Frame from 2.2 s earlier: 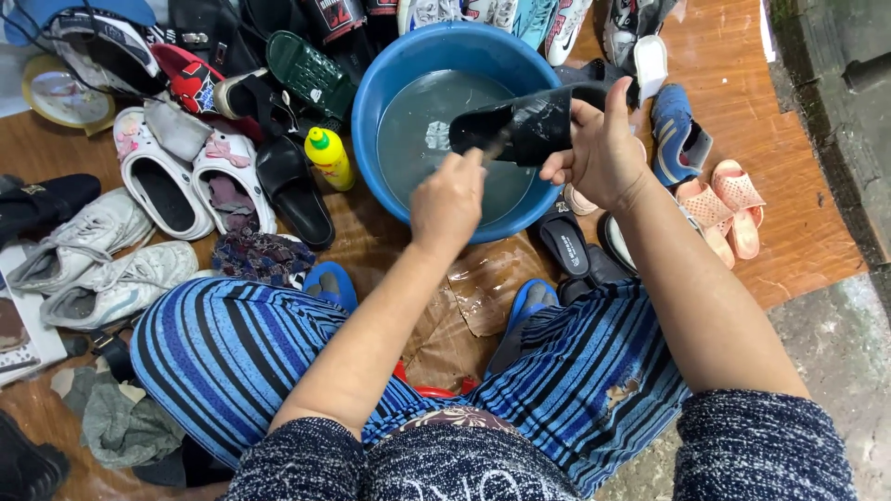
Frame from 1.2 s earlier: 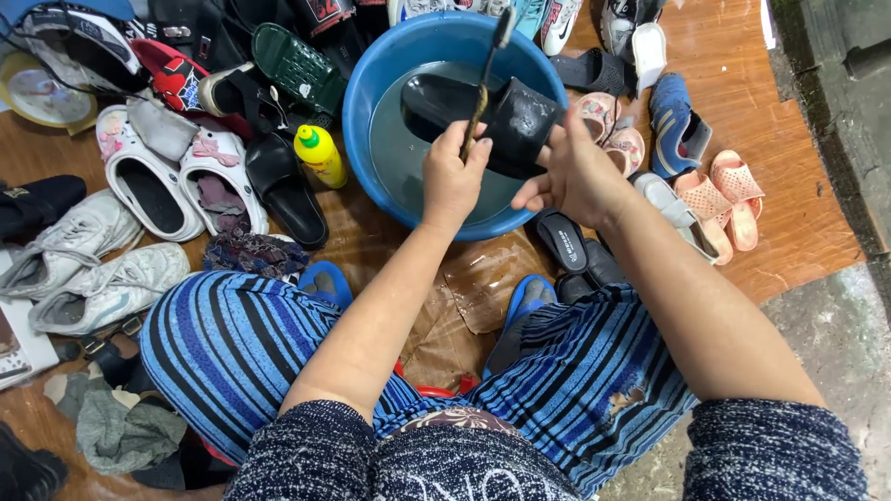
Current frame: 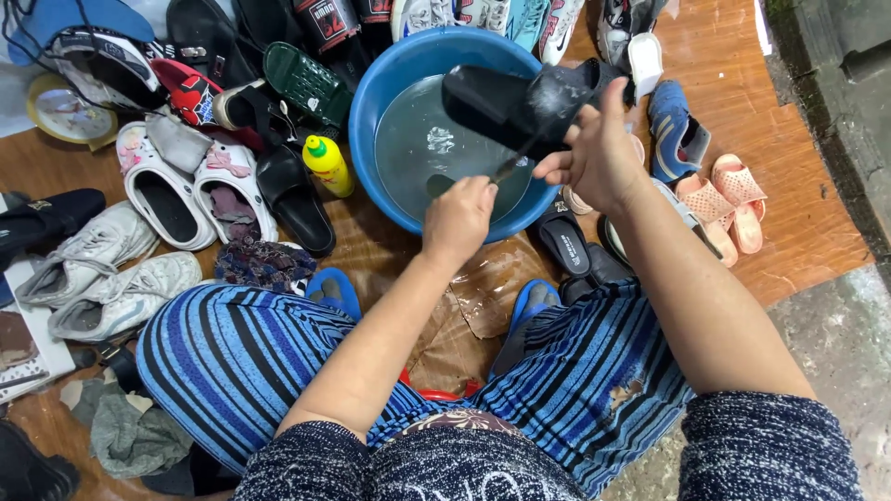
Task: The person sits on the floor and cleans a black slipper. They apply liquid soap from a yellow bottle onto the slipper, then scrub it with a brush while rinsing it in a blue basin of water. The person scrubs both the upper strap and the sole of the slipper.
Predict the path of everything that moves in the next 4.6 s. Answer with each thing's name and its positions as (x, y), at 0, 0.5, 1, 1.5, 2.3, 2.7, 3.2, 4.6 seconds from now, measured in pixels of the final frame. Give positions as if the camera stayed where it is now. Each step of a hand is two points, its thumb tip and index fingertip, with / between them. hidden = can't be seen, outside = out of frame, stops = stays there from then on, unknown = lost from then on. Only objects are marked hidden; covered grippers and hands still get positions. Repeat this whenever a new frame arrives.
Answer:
black slide slipper: (529, 107) (531, 92) (522, 85) (506, 76) (502, 83) (508, 91) (515, 91) (526, 107)
dark toothbrush: (515, 159) (498, 160) (490, 143) (493, 155) (460, 147) (457, 146) (435, 142) (424, 123)
left hand: (487, 184)/(486, 190) (483, 181)/(482, 180) (470, 180)/(472, 176) (463, 177)/(463, 169) (446, 168)/(448, 164) (442, 163)/(444, 155) (432, 162)/(439, 159) (408, 150)/(406, 170)
right hand: (631, 84)/(540, 101) (675, 78)/(561, 93) (692, 84)/(569, 90) (703, 84)/(574, 88) (701, 90)/(569, 92) (688, 90)/(566, 96) (681, 89)/(563, 92) (640, 97)/(560, 86)

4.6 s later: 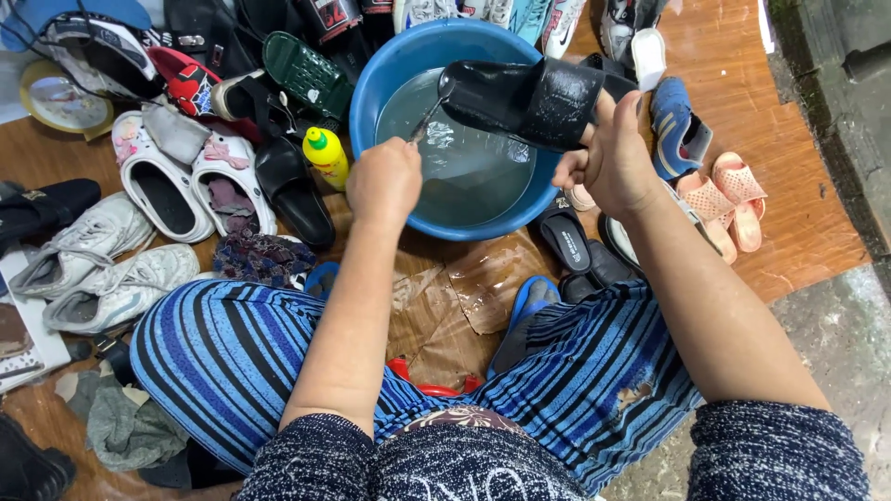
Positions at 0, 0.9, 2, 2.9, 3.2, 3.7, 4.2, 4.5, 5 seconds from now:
black slide slipper: (532, 102) (525, 114) (527, 101) (526, 76) (509, 74) (520, 99) (531, 113) (530, 110) (526, 122)
dark toothbrush: (427, 117) (473, 139) (430, 129) (495, 155) (526, 182) (476, 148) (463, 148) (434, 126) (436, 133)
left hand: (411, 145)/(408, 165) (454, 163)/(446, 184) (439, 169)/(450, 173) (486, 180)/(487, 179) (511, 201)/(511, 188) (454, 165)/(452, 176) (442, 165)/(433, 185) (423, 153)/(415, 172) (429, 148)/(423, 167)
right hand: (649, 92)/(566, 80) (642, 89)/(556, 89) (689, 79)/(575, 85) (727, 83)/(586, 72) (721, 83)/(579, 75) (682, 95)/(557, 85) (668, 93)/(564, 92) (667, 92)/(562, 90) (653, 93)/(553, 103)

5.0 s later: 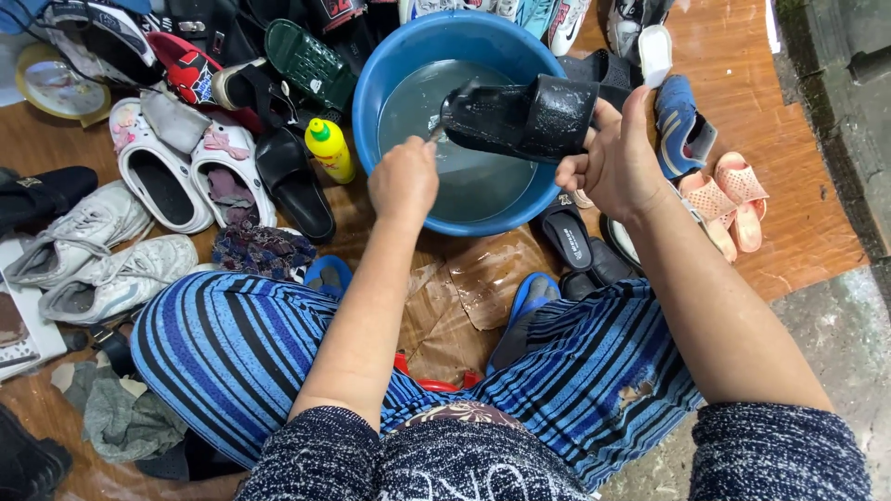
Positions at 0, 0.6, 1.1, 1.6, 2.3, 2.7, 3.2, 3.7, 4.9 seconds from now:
black slide slipper: (530, 118) (544, 104) (538, 105) (537, 98) (532, 93) (531, 95) (529, 99) (529, 104) (502, 138)
dark toothbrush: (439, 128) (448, 66) (460, 95) (465, 88) (419, 69) (429, 89) (396, 77) (404, 82) (467, 98)
left hand: (431, 144)/(425, 163) (427, 71)/(416, 65) (433, 89)/(419, 97) (441, 87)/(430, 98) (398, 66)/(385, 76) (402, 87)/(389, 102) (372, 75)/(360, 91) (381, 81)/(365, 95) (434, 103)/(420, 114)
right hand: (659, 91)/(558, 100) (693, 80)/(580, 87) (685, 78)/(575, 84) (674, 72)/(562, 74) (682, 72)/(569, 73) (678, 72)/(565, 72) (672, 74)/(562, 74) (651, 77)/(558, 73) (550, 161)/(525, 106)

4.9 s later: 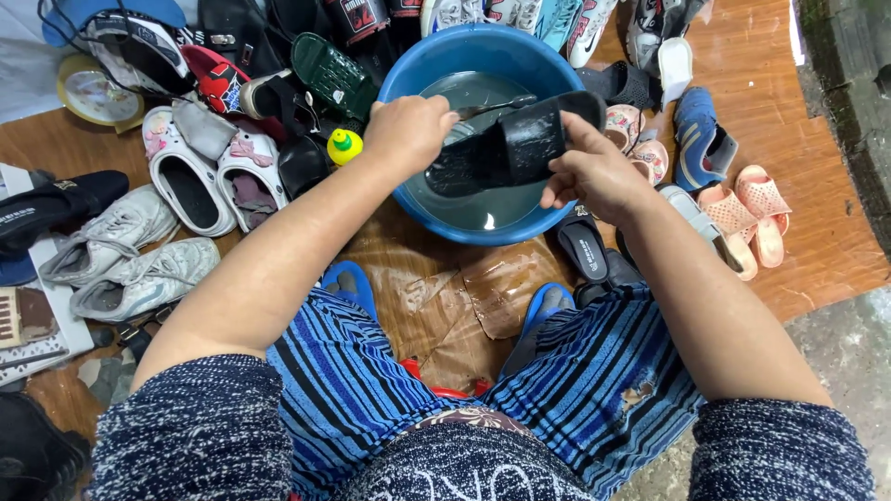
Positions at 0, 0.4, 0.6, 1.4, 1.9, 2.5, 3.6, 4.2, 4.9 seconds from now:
black slide slipper: (515, 146) (518, 143) (521, 144) (522, 138) (525, 137) (532, 135) (544, 113) (539, 118) (548, 116)
dark toothbrush: (482, 109) (484, 125) (484, 124) (480, 116) (489, 131) (486, 122) (482, 143) (450, 106) (445, 124)
left hand: (450, 113)/(437, 124) (452, 122)/(444, 136) (457, 125)/(445, 134) (445, 118)/(434, 135) (455, 127)/(443, 140) (457, 129)/(444, 136) (449, 136)/(436, 136) (421, 112)/(407, 116) (423, 126)/(409, 133)
right hand: (561, 168)/(538, 116) (557, 164)/(548, 111) (555, 169)/(549, 112) (556, 165)/(555, 104) (561, 159)/(559, 103) (578, 127)/(563, 103) (659, 85)/(572, 84) (662, 85)/(570, 85) (664, 87)/(578, 82)

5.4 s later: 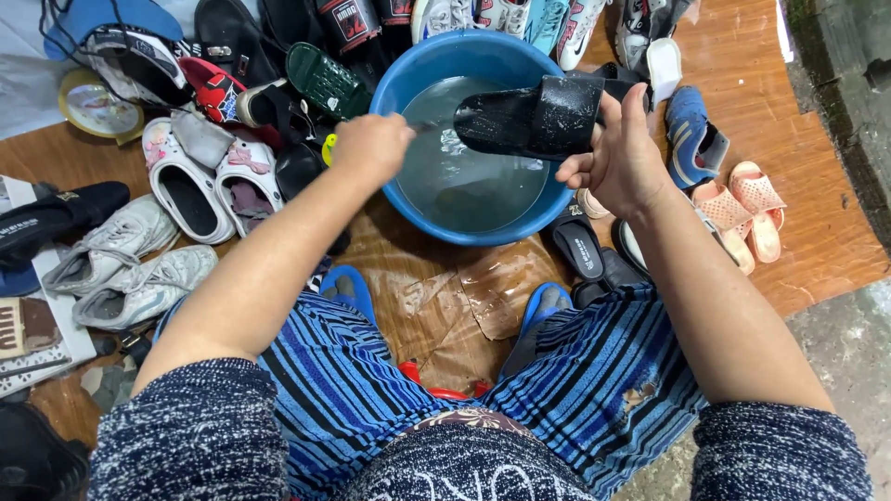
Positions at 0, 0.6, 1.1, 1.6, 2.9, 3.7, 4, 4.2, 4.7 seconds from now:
dark toothbrush: (432, 127) (457, 141) (448, 135) (472, 134) (427, 120) (466, 144) (466, 155) (444, 147) (423, 142)
left hand: (410, 132)/(396, 139) (431, 145)/(419, 153) (423, 138)/(412, 143) (438, 139)/(429, 146) (404, 132)/(392, 141) (432, 151)/(424, 159) (429, 156)/(422, 166) (416, 148)/(409, 155) (401, 143)/(391, 146)

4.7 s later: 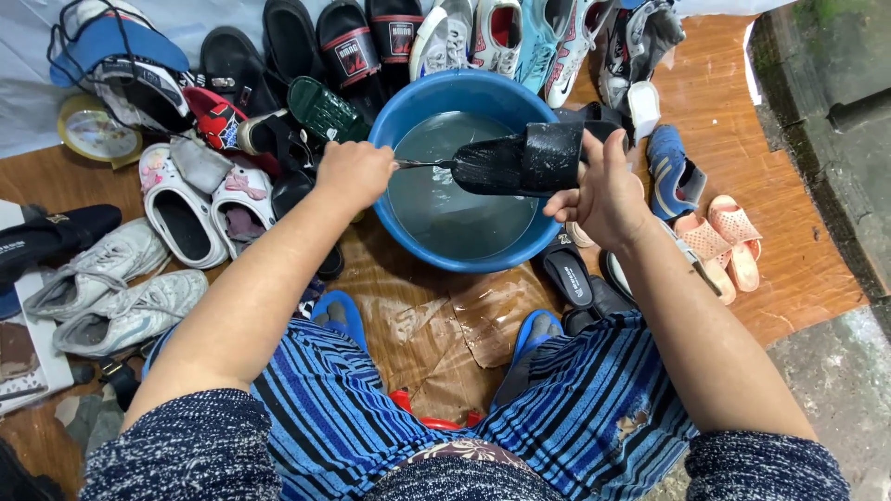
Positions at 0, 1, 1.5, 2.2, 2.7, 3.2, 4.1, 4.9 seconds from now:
dark toothbrush: (418, 164) (435, 158) (452, 150) (459, 141) (464, 146) (462, 143) (476, 144) (490, 125)
left hand: (396, 165)/(386, 167) (413, 163)/(406, 170) (427, 152)/(419, 162) (436, 147)/(425, 154) (444, 151)/(433, 160) (440, 149)/(432, 157) (456, 151)/(448, 159) (489, 138)/(501, 151)
right hand: (628, 124)/(571, 123) (616, 116)/(567, 119) (607, 107)/(558, 114) (643, 117)/(567, 130) (646, 120)/(570, 129) (648, 117)/(573, 122) (618, 114)/(548, 120) (577, 118)/(558, 123)

